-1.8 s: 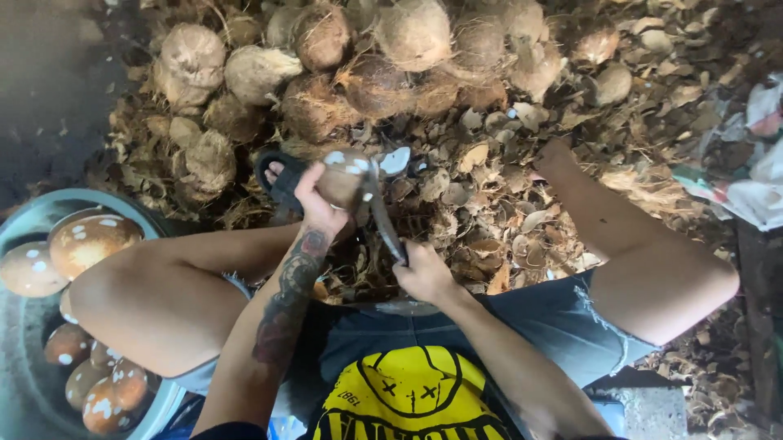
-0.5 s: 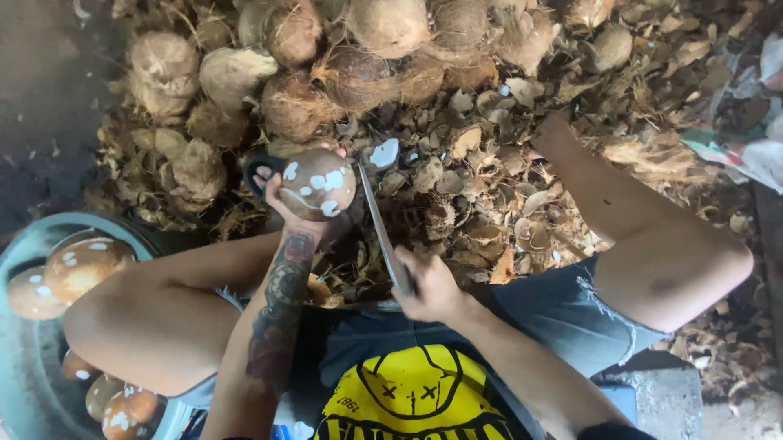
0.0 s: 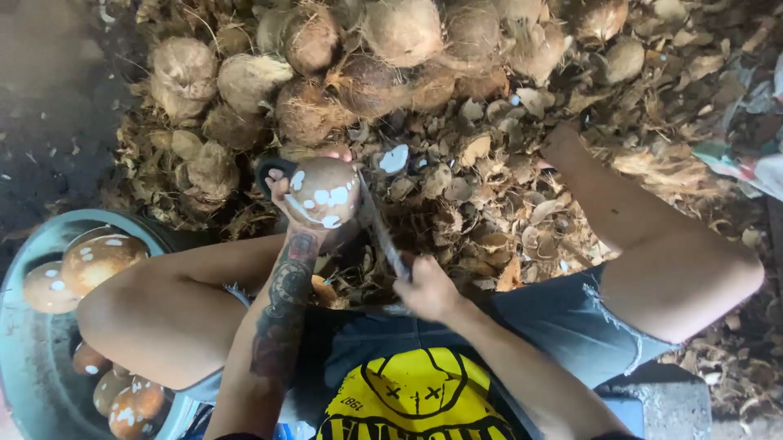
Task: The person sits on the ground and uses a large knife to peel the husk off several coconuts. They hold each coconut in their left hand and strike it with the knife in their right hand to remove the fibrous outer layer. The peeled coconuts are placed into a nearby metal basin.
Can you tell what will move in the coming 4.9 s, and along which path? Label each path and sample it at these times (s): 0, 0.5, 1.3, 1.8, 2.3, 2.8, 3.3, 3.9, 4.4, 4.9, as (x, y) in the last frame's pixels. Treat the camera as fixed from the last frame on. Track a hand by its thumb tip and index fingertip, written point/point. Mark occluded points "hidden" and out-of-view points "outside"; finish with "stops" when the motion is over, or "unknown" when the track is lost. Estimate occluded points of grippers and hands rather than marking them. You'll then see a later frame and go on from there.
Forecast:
large curved knife: (384, 235) (430, 222) (508, 199) (503, 165) (409, 228) (399, 223) (398, 217) (390, 222) (385, 225) (367, 221)
peeled coconut with white spots: (323, 192) (331, 185) (419, 210) stops
broken coconut piece with white flesh: (394, 159) (394, 159) (398, 158) (381, 135) (331, 166) (357, 191) (380, 206) (379, 201) (374, 203) (355, 207)
left hand: (283, 169)/(330, 140) (293, 167)/(334, 147) (422, 170)/(393, 150) (376, 138)/(383, 129) (326, 148)/(347, 142) (312, 161)/(367, 169) (342, 163)/(367, 190) (354, 167)/(362, 201) (349, 161)/(358, 197) (351, 177)/(350, 186)
right hand: (400, 280)/(401, 289) (416, 261)/(416, 273) (474, 209)/(479, 205) (479, 178)/(469, 172) (410, 238)/(403, 242) (410, 243)/(407, 228) (393, 247)/(394, 245) (384, 243)/(387, 236) (381, 247)/(378, 232) (376, 248)/(375, 232)

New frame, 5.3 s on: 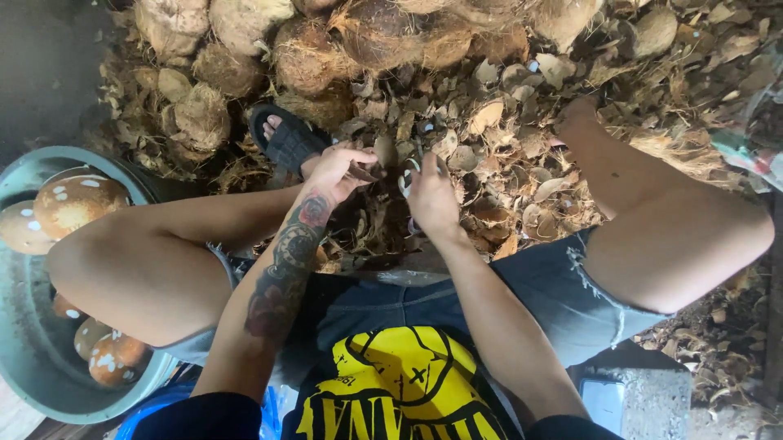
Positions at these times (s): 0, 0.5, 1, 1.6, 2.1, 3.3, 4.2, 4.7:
large curved knife: (426, 171) (471, 171) (511, 137) (506, 144) (484, 104) (488, 115) (407, 208) (400, 176)
broken coconut piece with white flesh: (371, 161) (391, 151) (398, 152) (384, 163) (375, 138) (401, 182) (402, 182) (395, 158)
left hand: (377, 159)/(363, 155) (380, 151)/(382, 129) (383, 155)/(402, 128) (372, 150)/(374, 150) (365, 135)/(375, 130) (396, 205)/(389, 229) (406, 213)/(380, 229) (400, 206)/(376, 228)
right hand: (407, 177)/(418, 164) (458, 170)/(470, 158) (502, 143)/(508, 142) (489, 164)/(484, 168) (480, 152)/(482, 128) (471, 155)/(456, 147) (436, 215)/(438, 212) (430, 194)/(447, 179)

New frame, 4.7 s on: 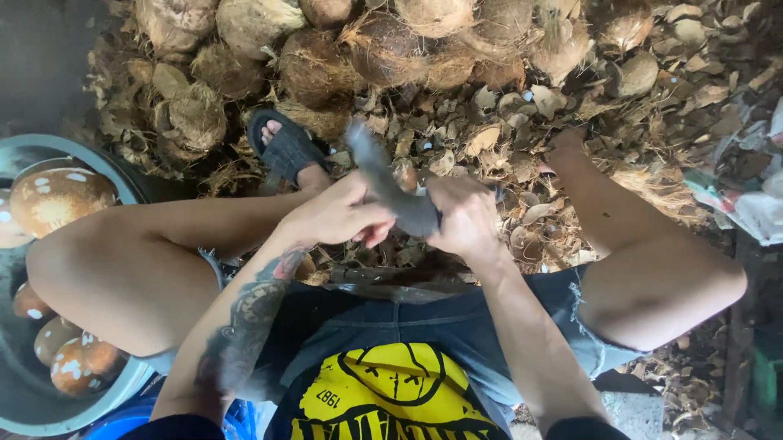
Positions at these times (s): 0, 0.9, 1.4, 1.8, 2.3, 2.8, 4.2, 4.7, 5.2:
large curved knife: (399, 196) (394, 197) (426, 186) (481, 134) (472, 164) (474, 158) hidden hidden (489, 191)
peeled coconut with white spots: (422, 196) (422, 196) (422, 196) (422, 196) (422, 196) (415, 199) outside (6, 263) (8, 264)
broken coconut piece with white flesh: (403, 181) (405, 177) (408, 201) (417, 226) (421, 206) hidden hidden hidden hidden
left hand: (405, 229)/(378, 248) (412, 203)/(394, 229) (413, 225)/(394, 250) (421, 250)/(399, 272) (417, 228)/(399, 222) (407, 216)/(403, 180) outside outside/(8, 272) outside
right hand: (428, 216)/(443, 201) (424, 218)/(424, 209) (460, 212)/(454, 220) (477, 180)/(480, 176) (471, 204)/(480, 187) (431, 205)/(431, 200) (16, 231)/(17, 231) (35, 211)/(48, 215) (72, 22)/(68, 19)

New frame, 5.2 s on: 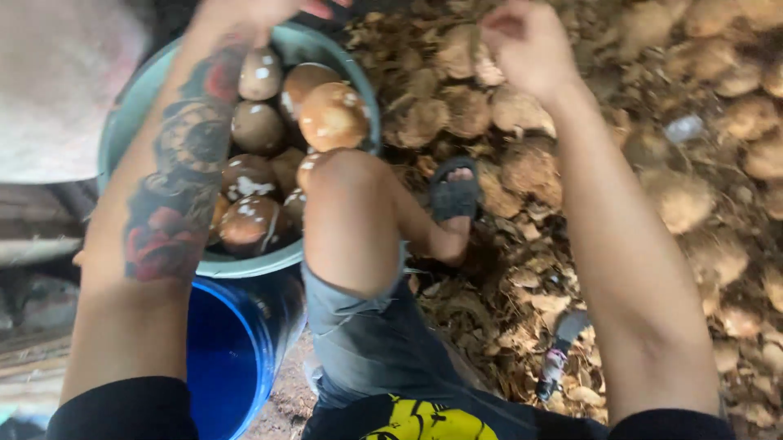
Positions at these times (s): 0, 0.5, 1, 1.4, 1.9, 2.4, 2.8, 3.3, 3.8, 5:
large curved knife: (559, 351) (559, 351) (560, 336) (549, 325) (599, 316) (587, 317) (675, 349) (541, 296) (521, 301) (650, 304)
fibrous tan coconut: (418, 123) (418, 123) (433, 96) (507, 82) (546, 207) (554, 236) (541, 231) (528, 246) (516, 242) (537, 323)
left hand: (329, 2)/outside (413, 144)/(418, 119) (428, 96)/(424, 88) (523, 82)/(503, 71) (540, 199)/(533, 185) (549, 210)/(554, 226) (530, 179)/(541, 194) (528, 203)/(541, 220) (526, 209)/(516, 223) (544, 336)/(558, 313)
right hand: (481, 36)/(477, 31) (658, 307)/(644, 309) (558, 351)/(554, 347) (530, 351)/(542, 346) (579, 322)/(582, 311) (590, 305)/(586, 309) (631, 358)/(639, 363) (539, 320)/(529, 338) (514, 329)/(510, 330) (595, 323)/(616, 318)

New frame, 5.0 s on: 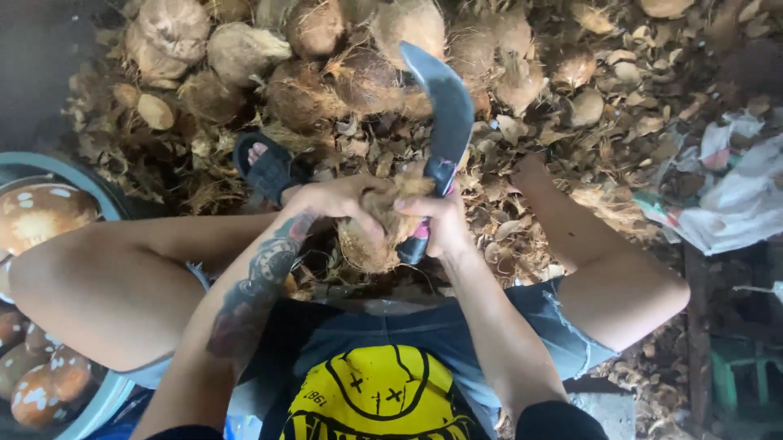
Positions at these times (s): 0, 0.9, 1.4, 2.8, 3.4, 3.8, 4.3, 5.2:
large curved knife: (445, 132) (656, 130) (600, 135) (400, 252) (390, 231) (394, 245) (368, 226) (510, 241)
fibrous tan coconut: (374, 227) (306, 156) (297, 157) (335, 169) (336, 175) (334, 174) (338, 178) (337, 169)
left hand: (386, 233)/(400, 198) (268, 165)/(263, 157) (287, 138)/(311, 134) (321, 147)/(325, 150) (326, 155)/(323, 146) (320, 152)/(319, 140) (327, 156)/(322, 141) (321, 155)/(323, 145)
right hand: (391, 196)/(406, 176) (627, 161)/(629, 153) (574, 152)/(600, 147) (388, 265)/(389, 258) (381, 267)/(382, 281) (382, 269)/(385, 273) (379, 278)/(380, 281) (378, 303)/(381, 315)

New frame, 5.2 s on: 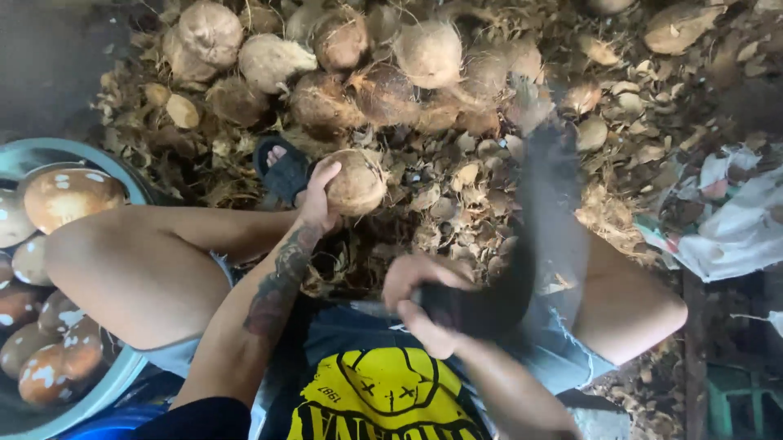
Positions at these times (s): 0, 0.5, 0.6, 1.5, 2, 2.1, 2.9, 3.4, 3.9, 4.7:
large curved knife: (520, 251) (476, 231) (556, 325) (394, 238) (412, 250) (414, 230) (471, 224) (382, 230) (404, 243) (415, 209)
left hand: (340, 167)/(342, 158) (335, 160)/(350, 164) (337, 159)/(343, 160) (335, 167)/(346, 173) (337, 151)/(350, 162) (323, 147)/(350, 154) (310, 152)/(332, 159) (331, 162)/(345, 165) (343, 158)/(348, 173) (318, 154)/(342, 158)
right hand: (391, 302)/(393, 315) (412, 289)/(407, 304) (416, 294)/(410, 305) (393, 292)/(396, 298) (405, 270)/(405, 264) (413, 274)/(413, 280) (423, 267)/(417, 280) (400, 287)/(403, 291) (406, 274)/(401, 275) (415, 271)/(413, 281)

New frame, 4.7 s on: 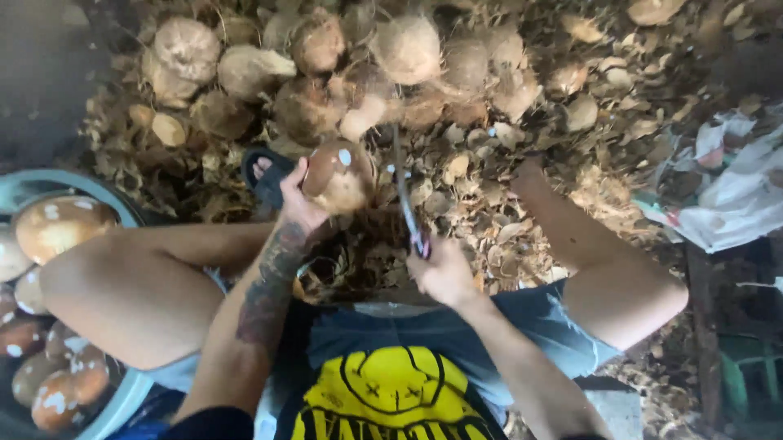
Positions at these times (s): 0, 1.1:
fibrous tan coconut: (338, 176) (339, 196)

